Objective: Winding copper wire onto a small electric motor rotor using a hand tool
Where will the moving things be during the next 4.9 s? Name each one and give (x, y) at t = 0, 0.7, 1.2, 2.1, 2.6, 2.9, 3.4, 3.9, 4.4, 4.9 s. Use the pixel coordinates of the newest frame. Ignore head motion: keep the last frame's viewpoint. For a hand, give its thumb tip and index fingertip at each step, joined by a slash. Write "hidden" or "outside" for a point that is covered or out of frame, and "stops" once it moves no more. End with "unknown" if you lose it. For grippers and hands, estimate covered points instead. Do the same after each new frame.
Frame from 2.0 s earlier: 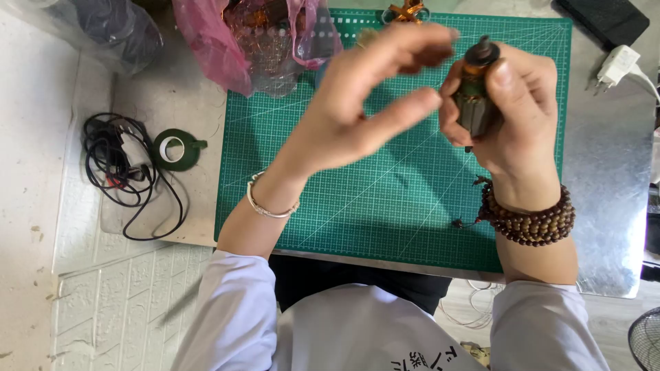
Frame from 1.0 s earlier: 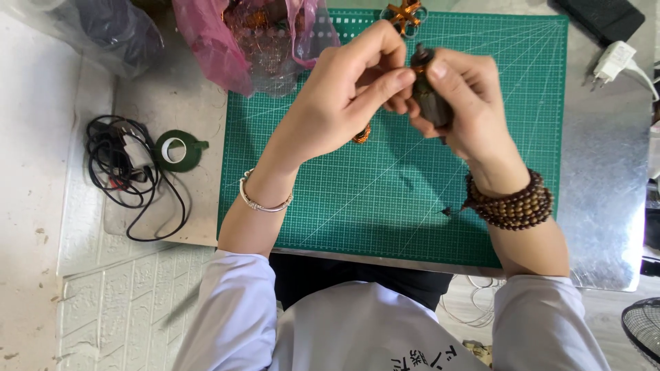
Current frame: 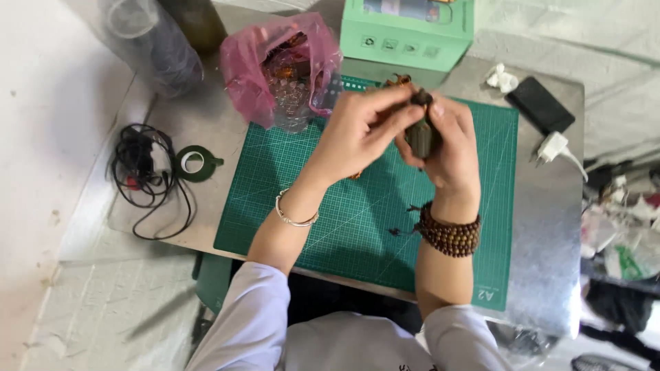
motor rotor with copper winding: (421, 126) (417, 100) (423, 102) (423, 112) (427, 127) (427, 137) (406, 135) (405, 137) (411, 143) (418, 136)
left hand: (420, 110)/(433, 101) (402, 102)/(412, 85) (408, 100)/(415, 80) (407, 99)/(409, 98) (417, 109)/(419, 109) (419, 116)/(425, 101) (403, 122)/(414, 106) (401, 120)/(412, 112) (406, 124)/(414, 115) (416, 118)/(424, 107)
right hand: (437, 105)/(409, 119) (410, 109)/(417, 97) (419, 106)/(417, 96) (432, 105)/(419, 103) (445, 116)/(418, 116) (445, 120)/(411, 122) (422, 115)/(391, 123) (422, 115)/(384, 140) (425, 117)/(394, 142) (432, 127)/(404, 108)

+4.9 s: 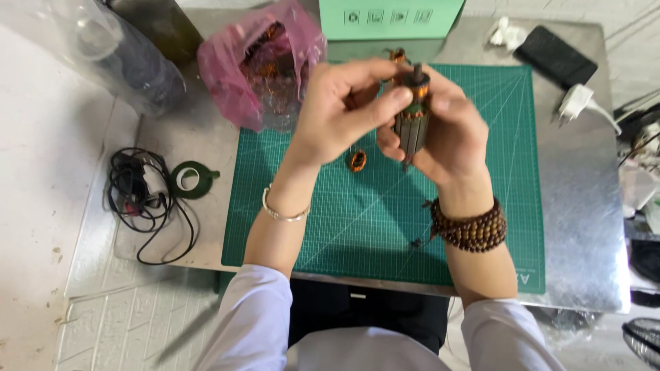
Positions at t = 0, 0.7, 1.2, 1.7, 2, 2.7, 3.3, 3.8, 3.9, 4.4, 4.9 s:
motor rotor with copper winding: (414, 115) (427, 124) (428, 179) (380, 218) (386, 239) (388, 280) (389, 283) (391, 286) (391, 285) (390, 294) (390, 296)
left hand: (407, 95)/(416, 79) (426, 113)/(438, 89) (428, 173)/(446, 140) (375, 212)/(381, 198) (386, 240)/(387, 224) (393, 286)/(391, 267) (391, 282)/(392, 265) (394, 286)/(394, 267) (393, 286)/(393, 268) (393, 296)/(394, 274) (388, 293)/(393, 273)
right hand: (427, 102)/(392, 85) (442, 108)/(428, 118) (444, 157)/(402, 169) (374, 229)/(386, 207) (379, 246)/(379, 229) (396, 267)/(380, 261) (396, 273)/(383, 274) (397, 279)/(384, 277) (398, 278)/(383, 275) (398, 282)/(378, 283) (396, 284)/(376, 278)

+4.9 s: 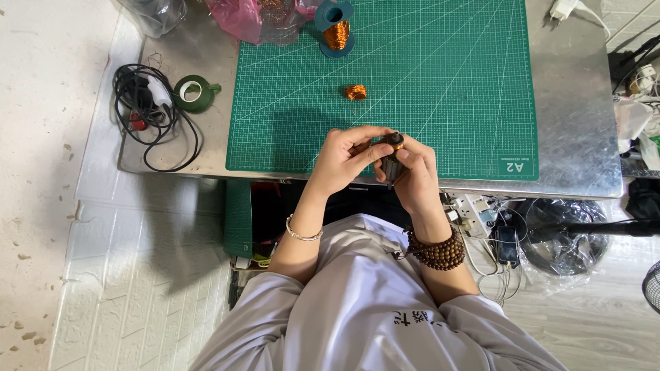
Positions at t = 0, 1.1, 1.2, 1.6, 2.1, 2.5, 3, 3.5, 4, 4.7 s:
motor rotor with copper winding: (392, 160) (394, 162) (394, 164) (392, 165) (390, 167) (384, 156) (380, 141) (380, 151) (381, 157) (383, 158)
left hand: (390, 149)/(394, 132) (391, 148)/(397, 134) (391, 147)/(398, 135) (389, 146)/(398, 144) (393, 158)/(396, 142) (388, 146)/(387, 131) (379, 133)/(376, 121) (378, 136)/(376, 127) (378, 141)/(376, 133) (378, 138)/(382, 130)
right hand: (397, 150)/(378, 150) (402, 156)/(374, 145) (403, 158)/(373, 148) (401, 154)/(369, 147) (397, 156)/(366, 151) (390, 152)/(372, 144) (369, 150)/(387, 131) (379, 159)/(378, 139) (388, 163)/(375, 148) (397, 158)/(373, 146)

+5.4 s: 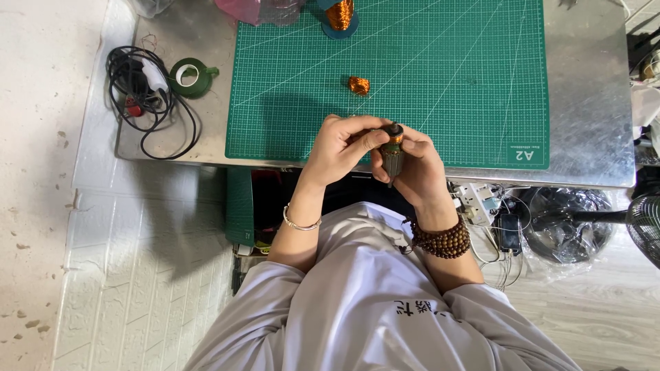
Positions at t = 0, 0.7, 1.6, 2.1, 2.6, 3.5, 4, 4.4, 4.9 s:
motor rotor with copper winding: (392, 154) (399, 158) (391, 150) (398, 154) (402, 152) (397, 162) (391, 139) (396, 143) (401, 148)
left hand: (385, 134)/(395, 127) (400, 152)/(408, 137) (390, 147)/(389, 125) (398, 150)/(395, 130) (399, 151)/(400, 125) (393, 151)/(400, 133) (389, 133)/(389, 117) (395, 138)/(394, 121) (398, 146)/(398, 126)
right hand: (404, 145)/(374, 125) (411, 156)/(385, 145) (395, 149)/(384, 152) (402, 153)/(388, 156) (407, 152)/(387, 152) (406, 160)/(375, 135) (389, 142)/(379, 124) (394, 141)/(383, 133) (403, 146)/(390, 147)

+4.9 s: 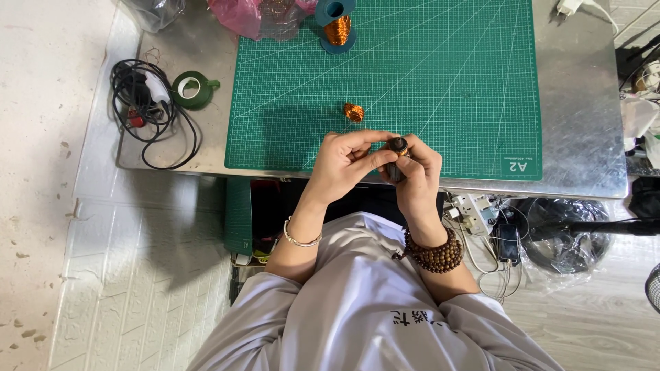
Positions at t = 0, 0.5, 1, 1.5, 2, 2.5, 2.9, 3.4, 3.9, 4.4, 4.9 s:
motor rotor with copper winding: (397, 160) (398, 163) (393, 166) (387, 150) (396, 160) (397, 160) (397, 159) (393, 163) (396, 161) (408, 154) (400, 150)
small loose copper wire coil: (354, 112) (354, 112) (354, 112) (354, 112) (354, 112) (354, 112) (354, 112) (354, 112) (322, 128) (301, 129) (302, 128)
left hand: (394, 157)/(393, 138) (394, 160)/(394, 139) (390, 158)/(400, 144) (387, 139)/(390, 127) (394, 156)/(396, 138) (387, 150)/(387, 145) (379, 142)/(376, 146) (356, 130)/(359, 136) (312, 116)/(316, 117) (295, 95)/(300, 93) (371, 128)/(377, 99)
right hand: (398, 158)/(386, 159) (401, 161)/(388, 162) (400, 164)/(373, 147) (385, 148)/(377, 140) (400, 157)/(385, 161) (401, 158)/(384, 157) (400, 156)/(382, 155) (396, 160)/(378, 160) (401, 162)/(381, 160) (417, 149)/(394, 149) (403, 140)/(385, 143)

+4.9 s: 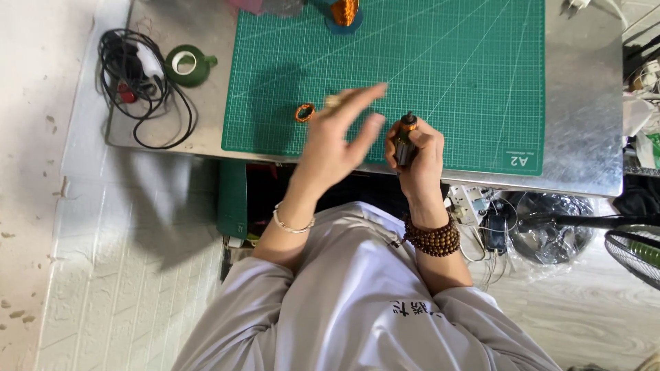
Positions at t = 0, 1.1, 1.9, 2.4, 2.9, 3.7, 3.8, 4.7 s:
motor rotor with copper winding: (405, 141) (396, 132) (389, 129) (386, 129) (388, 132) (392, 135) (391, 136) (385, 133)
left hand: (380, 118)/(387, 88) (392, 114)/(394, 109) (386, 106)/(391, 105) (385, 103)/(387, 101) (387, 109)/(390, 106) (391, 113)/(398, 112) (391, 113)/(397, 110) (383, 105)/(388, 103)
right hand: (410, 132)/(390, 134) (403, 115)/(379, 118) (392, 117)/(382, 117) (385, 119)/(384, 114) (393, 110)/(381, 124) (399, 110)/(374, 111) (395, 113)/(371, 113) (389, 120)/(370, 117)

